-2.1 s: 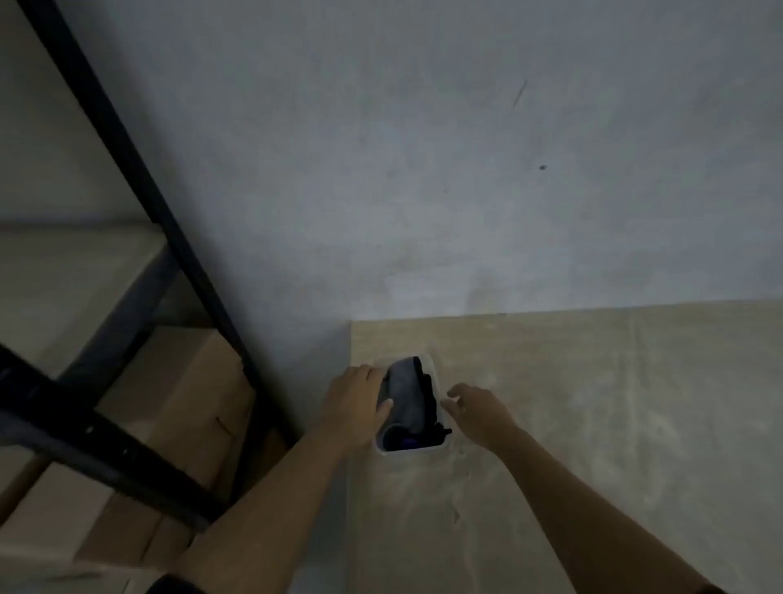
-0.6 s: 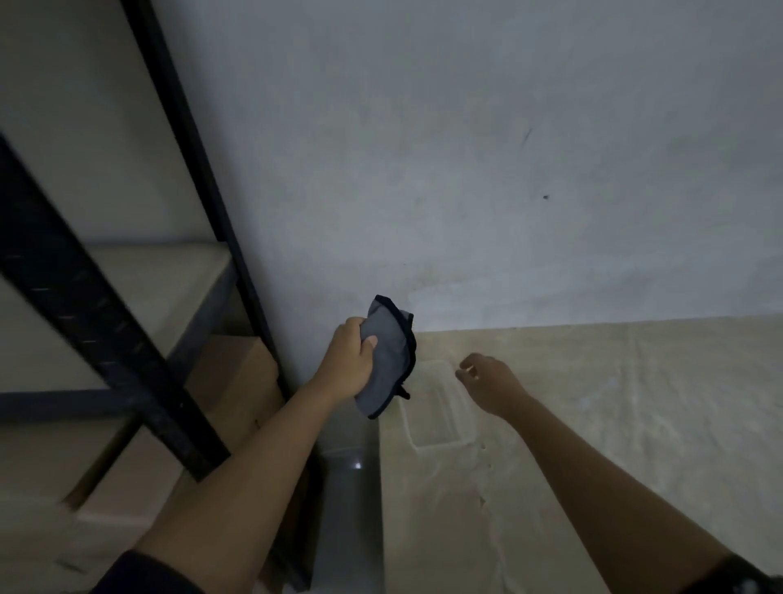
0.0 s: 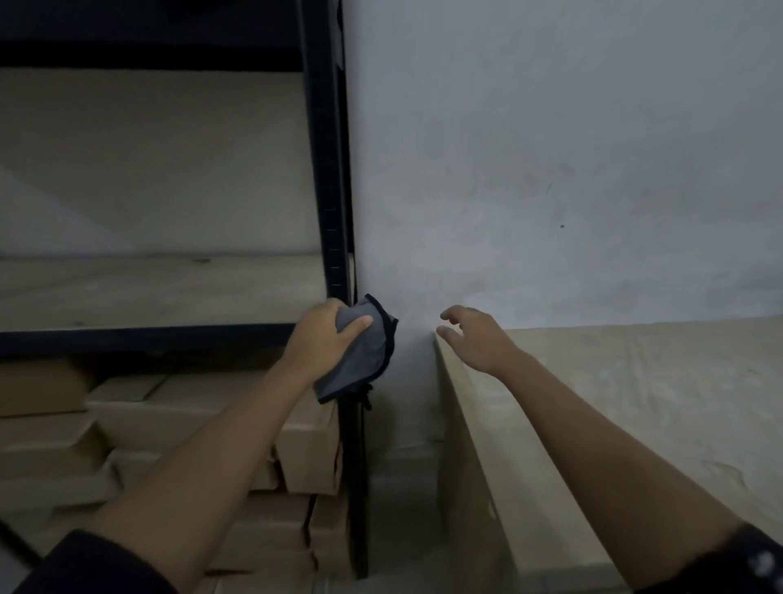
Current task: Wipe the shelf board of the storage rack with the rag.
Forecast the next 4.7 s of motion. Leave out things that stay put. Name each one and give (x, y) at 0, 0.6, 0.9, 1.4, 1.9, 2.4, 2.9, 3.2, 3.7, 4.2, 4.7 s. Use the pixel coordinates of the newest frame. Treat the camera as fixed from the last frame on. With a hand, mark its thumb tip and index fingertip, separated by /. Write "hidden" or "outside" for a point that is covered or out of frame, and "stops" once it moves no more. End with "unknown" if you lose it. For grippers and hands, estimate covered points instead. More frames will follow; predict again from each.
gray rag with black trim: (361, 349) (82, 380) outside outside outside outside outside outside outside outside outside
left hand: (370, 314)/(350, 323) (97, 319)/(62, 345) outside outside outside outside outside outside outside outside outside
right hand: (440, 326)/(444, 316) (279, 329)/(288, 317) (158, 330)/(173, 320) (44, 308)/(58, 299) (42, 284)/(54, 282) (30, 291)/(46, 288) (40, 288)/(60, 279) (44, 293)/(67, 284) stops

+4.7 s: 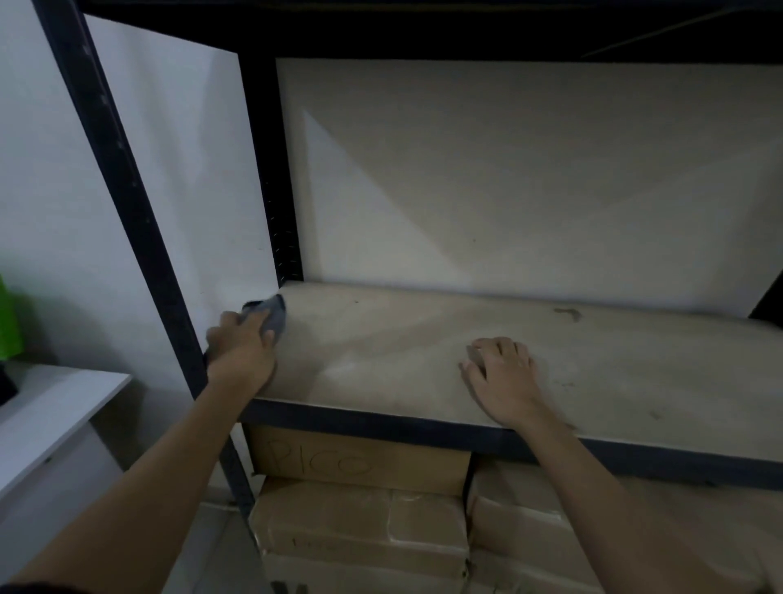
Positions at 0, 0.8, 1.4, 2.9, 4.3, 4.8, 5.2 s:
gray rag with black trim: (266, 318) (281, 323) (294, 337) (337, 300) (375, 299) (343, 310) (294, 310)
left hand: (266, 329)/(261, 313) (281, 334)/(273, 315) (299, 351)/(296, 330) (332, 311)/(339, 303) (374, 314)/(380, 307) (337, 320)/(342, 309) (291, 319)/(289, 303)
right hand: (467, 358)/(473, 343) (468, 360)/(474, 350) (466, 362)/(470, 354) (454, 376)/(458, 349) stops

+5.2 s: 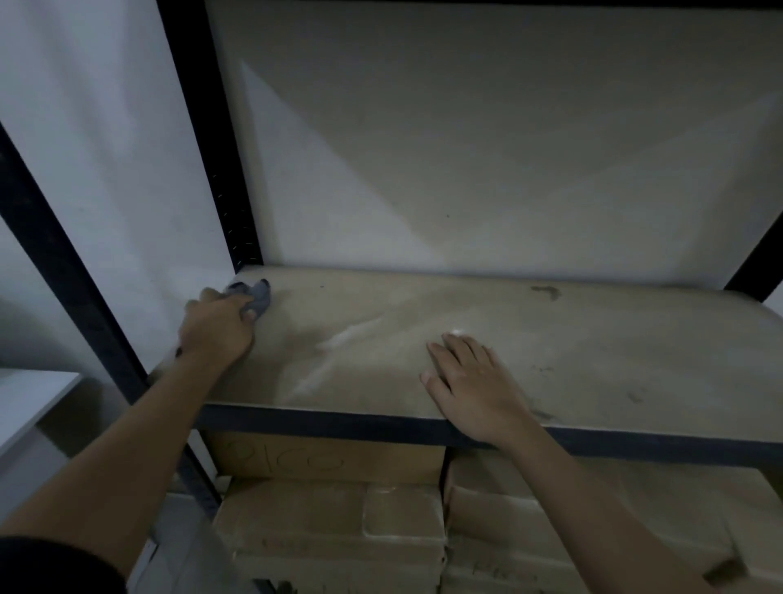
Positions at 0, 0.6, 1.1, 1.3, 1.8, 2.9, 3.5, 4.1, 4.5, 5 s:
gray rag with black trim: (250, 300) (288, 344) (267, 356) (335, 364) (355, 362) (294, 321) (291, 298) (317, 294) (334, 274) (384, 274)
left hand: (245, 310)/(244, 292) (290, 355)/(284, 344) (272, 369)/(258, 358) (332, 367)/(326, 348) (352, 367)/(342, 344) (286, 331)/(281, 310) (290, 300)/(282, 288) (314, 298)/(311, 285) (333, 275)/(326, 266) (377, 279)/(380, 268)
right hand: (425, 369)/(429, 339) (427, 371)/(431, 343) (490, 385)/(492, 355) (489, 385)/(491, 354) (491, 385)/(493, 352) (490, 366)/(493, 330) (493, 351)/(498, 326) (504, 334)/(509, 312) stops

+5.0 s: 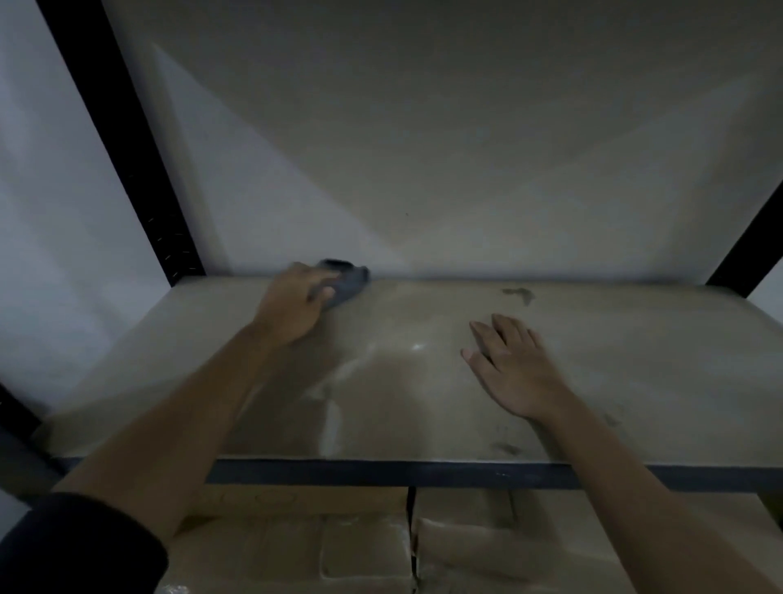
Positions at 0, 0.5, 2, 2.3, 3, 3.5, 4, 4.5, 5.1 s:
gray rag with black trim: (338, 283) (399, 299) (422, 341) (303, 324) (370, 364) (301, 384) (294, 387) (308, 380) (394, 403)
left hand: (329, 289)/(334, 275) (387, 299)/(394, 294) (409, 338)/(418, 340) (296, 336)/(304, 322) (370, 371)/(384, 350) (301, 402)/(299, 363) (296, 403)/(290, 375) (307, 399)/(303, 364) (387, 414)/(386, 388)
right hand: (468, 347)/(474, 319) (468, 348)/(474, 319) (504, 383)/(506, 351) (504, 382)/(504, 352) (538, 400)/(531, 367) (541, 407)/(532, 375) (539, 408)/(530, 375) (567, 405)/(561, 377) (568, 402)/(560, 372)

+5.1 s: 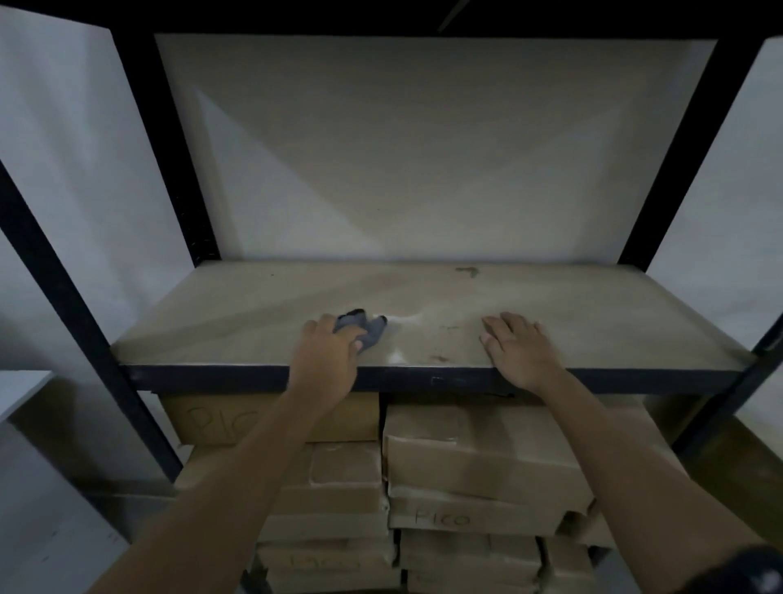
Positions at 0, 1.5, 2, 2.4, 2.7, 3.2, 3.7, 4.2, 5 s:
gray rag with black trim: (360, 331) (360, 294) (366, 301) (390, 330) (372, 317) (416, 313) (450, 326) (487, 346) (457, 347)
left hand: (354, 335)/(355, 323) (356, 298)/(361, 288) (362, 306)/(362, 296) (387, 338)/(387, 328) (368, 321)/(363, 308) (411, 318)/(409, 302) (444, 328)/(445, 319) (484, 347)/(484, 343) (451, 312)/(453, 304)
right hand: (486, 333)/(486, 317) (505, 327)/(504, 313) (512, 328)/(508, 312) (540, 333)/(536, 319) (541, 333)/(536, 320) (541, 335)/(536, 322) (541, 334)/(535, 321) (539, 336)/(533, 322) (528, 318)/(521, 306)

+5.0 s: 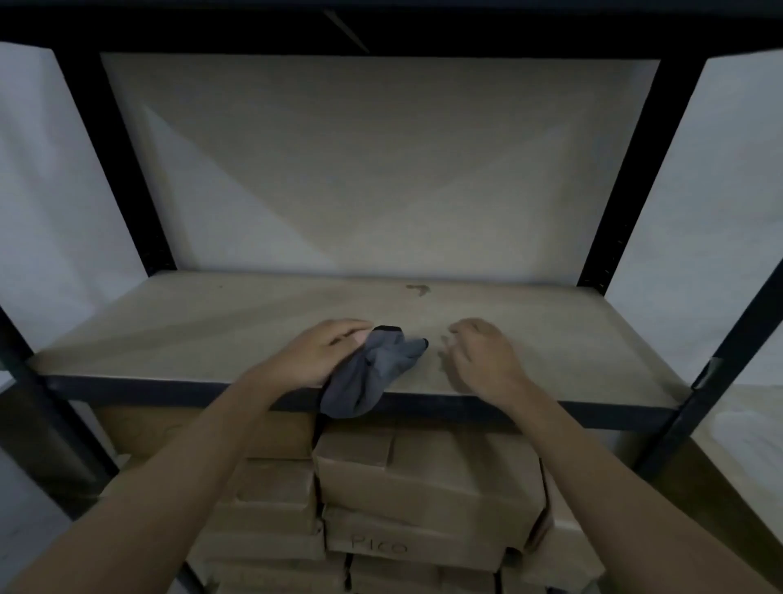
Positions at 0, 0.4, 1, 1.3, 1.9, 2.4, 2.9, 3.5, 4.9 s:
gray rag with black trim: (371, 369) (361, 375) (349, 331) (329, 329) (361, 323) (393, 326) (593, 332) (531, 320) (457, 293)
left hand: (364, 333)/(374, 325) (272, 331)/(271, 330) (267, 334)/(268, 333) (269, 334)/(269, 331) (270, 336)/(270, 331) (331, 333)/(328, 326) (368, 336)/(366, 328) stops
right hand: (451, 341)/(451, 328) (337, 359)/(363, 346) (339, 339)/(334, 325) (316, 332)/(318, 313) (358, 325)/(352, 322) (390, 329)/(382, 321) (590, 329)/(586, 324) (526, 318)/(516, 306) (453, 294)/(444, 283)

